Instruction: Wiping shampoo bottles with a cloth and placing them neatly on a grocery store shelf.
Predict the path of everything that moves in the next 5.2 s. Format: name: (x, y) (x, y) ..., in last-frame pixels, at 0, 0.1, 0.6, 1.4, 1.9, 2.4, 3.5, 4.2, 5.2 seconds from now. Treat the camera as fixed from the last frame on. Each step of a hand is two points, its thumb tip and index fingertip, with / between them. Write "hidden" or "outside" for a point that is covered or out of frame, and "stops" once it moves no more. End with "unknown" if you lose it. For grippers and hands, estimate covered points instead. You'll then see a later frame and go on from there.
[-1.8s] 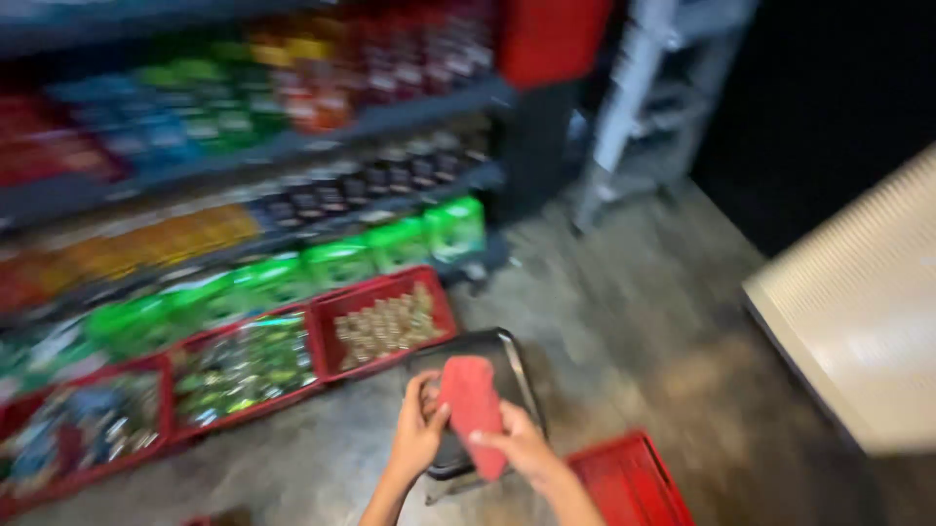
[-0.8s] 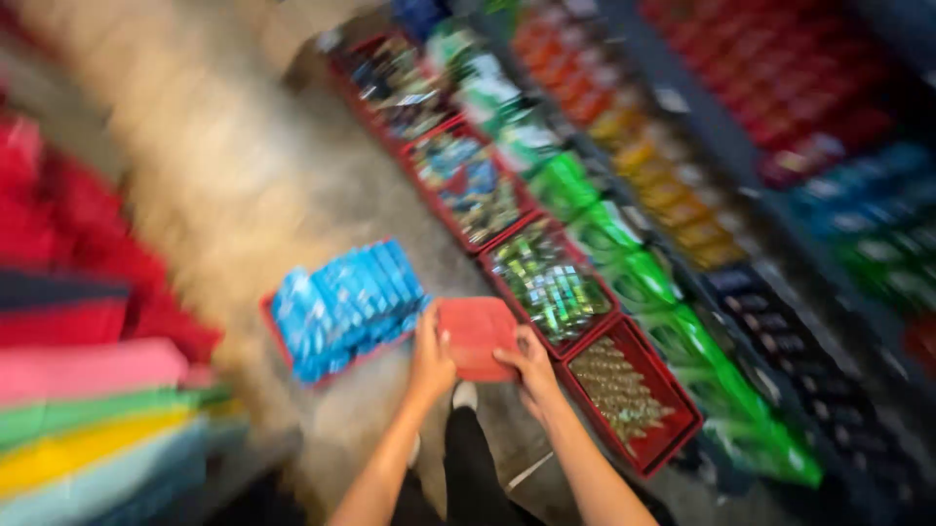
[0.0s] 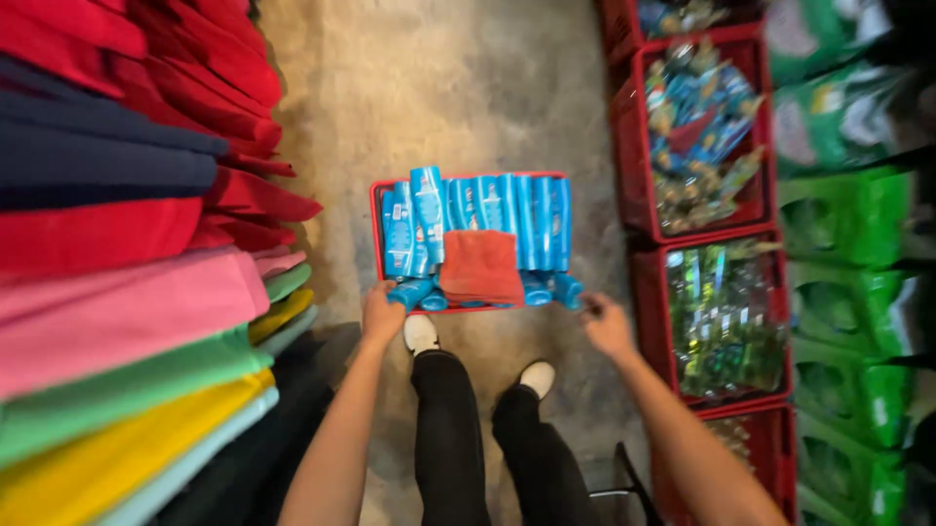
red cloth: (480, 267) (480, 267) (480, 267) (480, 267) (480, 276) (475, 312) (522, 448) (601, 469) outside
red basket of blue bottles: (471, 244) (471, 244) (487, 217) (476, 212) (472, 226) (481, 258) (579, 501) outside outside
blue conditioner bottle: (429, 209) (429, 209) (429, 209) (429, 209) (427, 207) (423, 215) (603, 455) (630, 507) outside
blue conditioner bottle: (401, 231) (401, 231) (401, 231) (401, 231) (391, 229) (375, 228) (632, 423) (687, 504) outside
left hand: (394, 304)/(398, 284) (388, 294)/(392, 287) (394, 243)/(391, 232) (391, 200)/(388, 228) (382, 193)/(375, 225) (372, 194)/(362, 232) (688, 461)/(658, 426) outside/(712, 496) outside
right hand: (583, 317)/(581, 298) (614, 286)/(610, 273) (585, 193)/(581, 209) (575, 212)/(565, 226) (578, 230)/(572, 242) (593, 270)/(585, 285) outside outside/(491, 512) (648, 519)/outside

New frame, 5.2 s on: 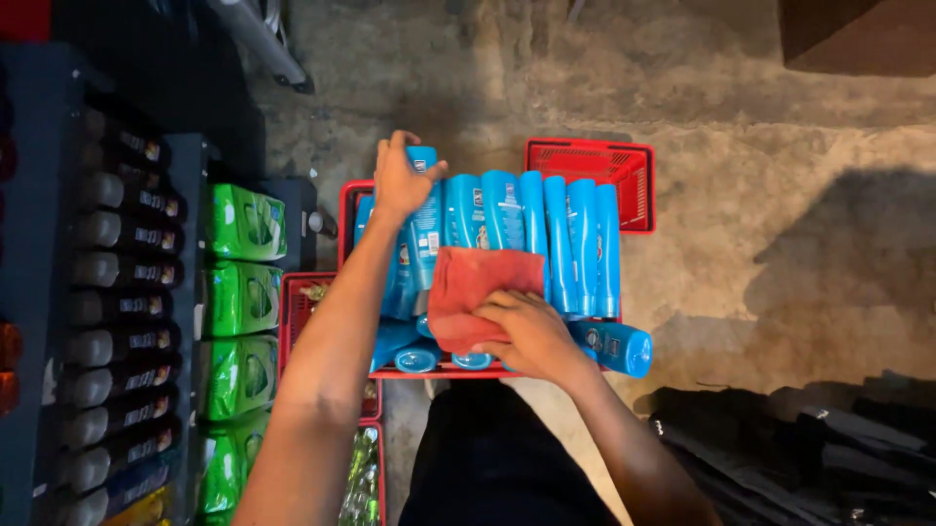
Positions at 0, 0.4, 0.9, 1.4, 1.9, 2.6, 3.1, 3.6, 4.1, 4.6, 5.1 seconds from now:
red cloth: (483, 292) (545, 282) (435, 343) (557, 259) (571, 240) (471, 304) (499, 306) (462, 303) (453, 258) (447, 243) (421, 325)
blue conditioner bottle: (424, 219) (414, 210) (492, 325) (510, 282) (485, 294) (486, 394) (501, 422) (483, 406) (476, 391) (437, 367) (371, 295)
left hand: (443, 166)/(417, 142) (442, 178)/(403, 150) (577, 433)/(590, 436) (533, 334)/(487, 296) (505, 324)/(459, 299) (537, 422)/(503, 380) (534, 473)/(479, 383) (507, 452)/(460, 380) (477, 435)/(466, 367) (381, 413)/(401, 382) (337, 363)/(332, 309)
right hand: (480, 352)/(476, 321) (584, 244)/(548, 248) (588, 303)/(535, 326) (536, 324)/(530, 299) (625, 240)/(602, 241) (460, 345)/(496, 233) (509, 254)/(477, 236) (426, 366)/(452, 304) (462, 290)/(422, 277) (456, 249)/(413, 234) (390, 384)/(400, 275)

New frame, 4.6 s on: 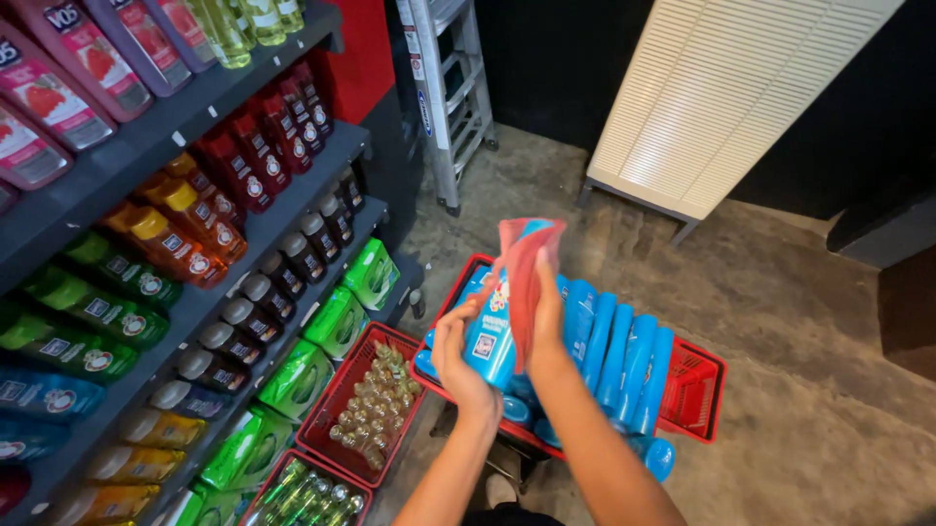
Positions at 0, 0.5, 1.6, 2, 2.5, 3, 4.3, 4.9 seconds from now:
red cloth: (526, 278) (495, 308) (417, 318) (393, 303) (259, 241) (171, 268) (194, 293) (206, 388)
blue conditioner bottle: (497, 319) (490, 253) (364, 230) (356, 254) (310, 320) (178, 343) (164, 342) (118, 368)
left hand: (460, 321)/(477, 312) (460, 274)/(465, 258) (342, 217)/(313, 192) (351, 274)/(319, 224) (301, 326)/(316, 305) (193, 348)/(197, 347) (109, 396)/(112, 384) (13, 357)/(81, 315)
right hand: (538, 249)/(516, 251) (481, 291)/(503, 260) (418, 323)/(410, 275) (367, 283)/(354, 260) (233, 229)/(224, 183) (140, 268)/(128, 210) (187, 248)/(170, 255) (116, 375)/(114, 320)

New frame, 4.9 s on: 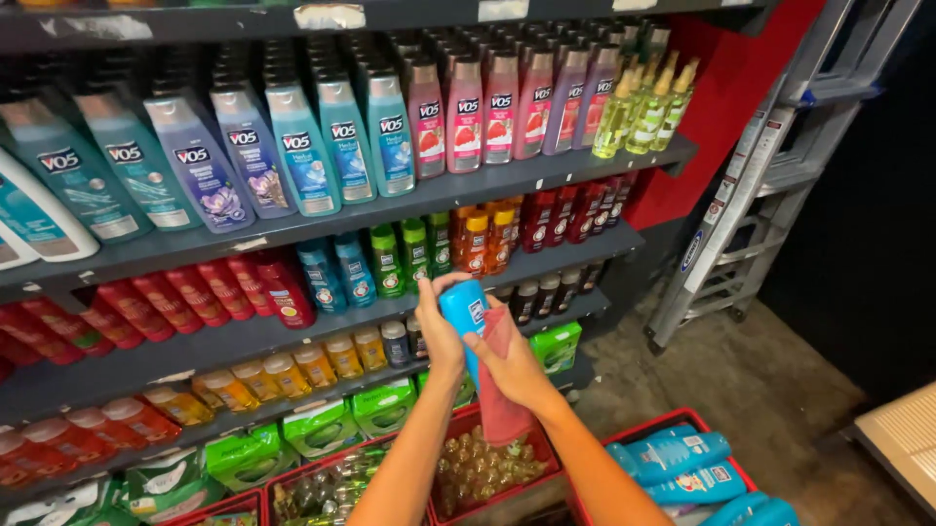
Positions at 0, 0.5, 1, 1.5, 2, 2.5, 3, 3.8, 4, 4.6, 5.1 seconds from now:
red cloth: (500, 383) (512, 316) (484, 304) (464, 312) (419, 334) (388, 109) (354, 22) (366, 25) (422, 14) (584, 19) (506, 15)
blue conditioner bottle: (471, 329) (485, 315) (460, 335) (437, 320) (393, 241) outside outside outside outside stops
left hand: (434, 281)/(475, 278) (494, 354)/(493, 332) (470, 360)/(472, 348) (436, 337)/(438, 320) (390, 259)/(387, 244) outside outside outside outside outside outside
right hand: (464, 331)/(477, 290) (479, 296)/(499, 247) (451, 303)/(466, 265) (447, 278)/(455, 250) (407, 300)/(422, 261) (353, 94)/(351, 37) outside outside outside outside outside

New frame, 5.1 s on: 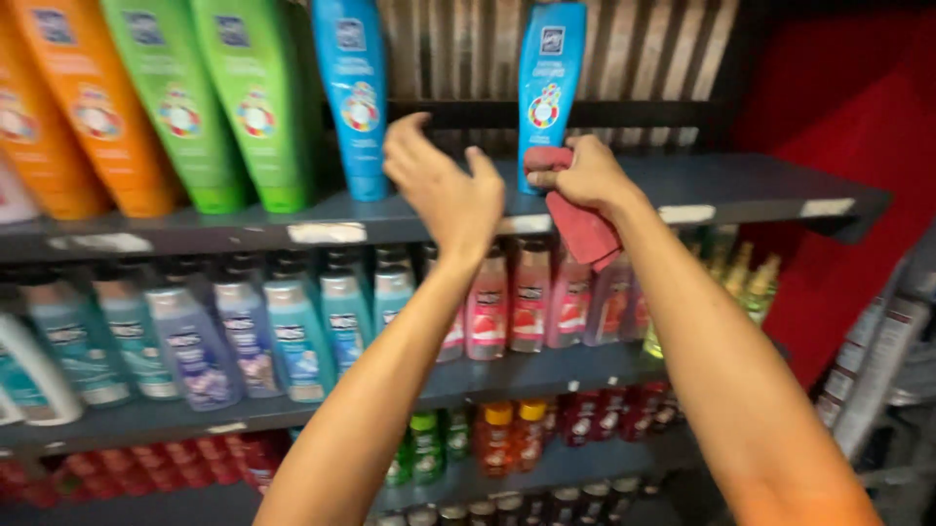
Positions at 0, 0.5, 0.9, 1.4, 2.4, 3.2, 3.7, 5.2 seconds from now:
red cloth: (575, 213) (465, 207) (455, 207) (447, 204) outside outside outside outside
blue conditioner bottle: (355, 96) (382, 102) (374, 98) (366, 91) (364, 178) stops
blue conditioner bottle: (548, 96) (432, 87) (417, 95) hidden hidden hidden hidden hidden
left hand: (475, 157)/(426, 114) (410, 172)/(349, 132) (407, 184)/(345, 145) (401, 179)/(340, 145) (599, 471)/(603, 467) outside outside outside
right hand: (528, 182)/(545, 168) (417, 181)/(431, 166) (403, 180)/(411, 169) (402, 176)/(409, 173) (700, 490)/(654, 451) outside outside (455, 520)/(461, 458)

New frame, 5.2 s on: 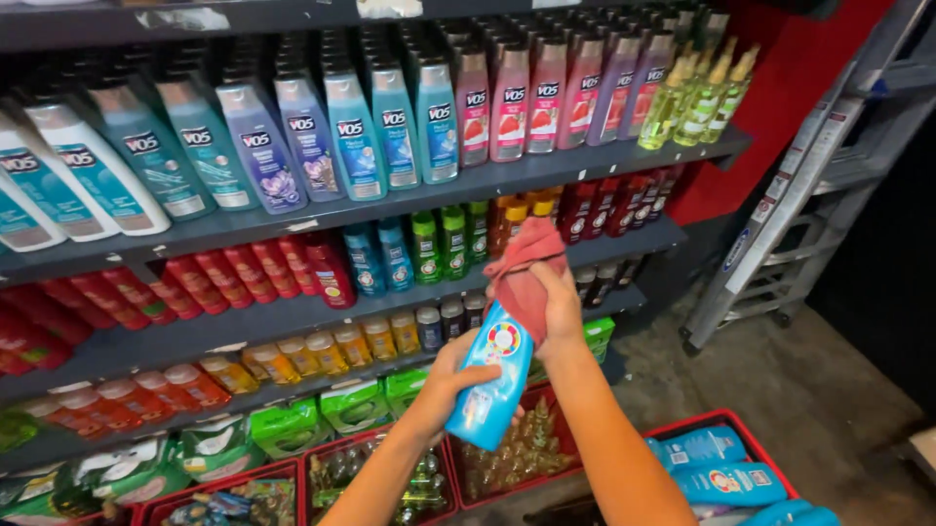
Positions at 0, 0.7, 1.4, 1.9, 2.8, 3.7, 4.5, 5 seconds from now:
red cloth: (525, 275) (573, 294) (567, 326) (584, 353) (595, 300) (629, 278) (569, 298) (572, 311)
blue conditioner bottle: (497, 358) (560, 312) (573, 246) (580, 273) (626, 307) (626, 349) (590, 373) (578, 369)
left hand: (497, 375)/(506, 343) (481, 337)/(496, 320) (581, 263)/(549, 233) (550, 219)/(563, 220) (613, 288)/(586, 245) (614, 383)/(583, 317) (579, 364)/(589, 376) (565, 353)/(574, 368)
right hand: (530, 263)/(526, 228) (570, 300)/(555, 273) (553, 348)/(568, 298) (558, 353)/(588, 309) (585, 305)/(580, 284) (620, 261)/(635, 236) (576, 271)/(562, 259) (581, 285)/(547, 269)

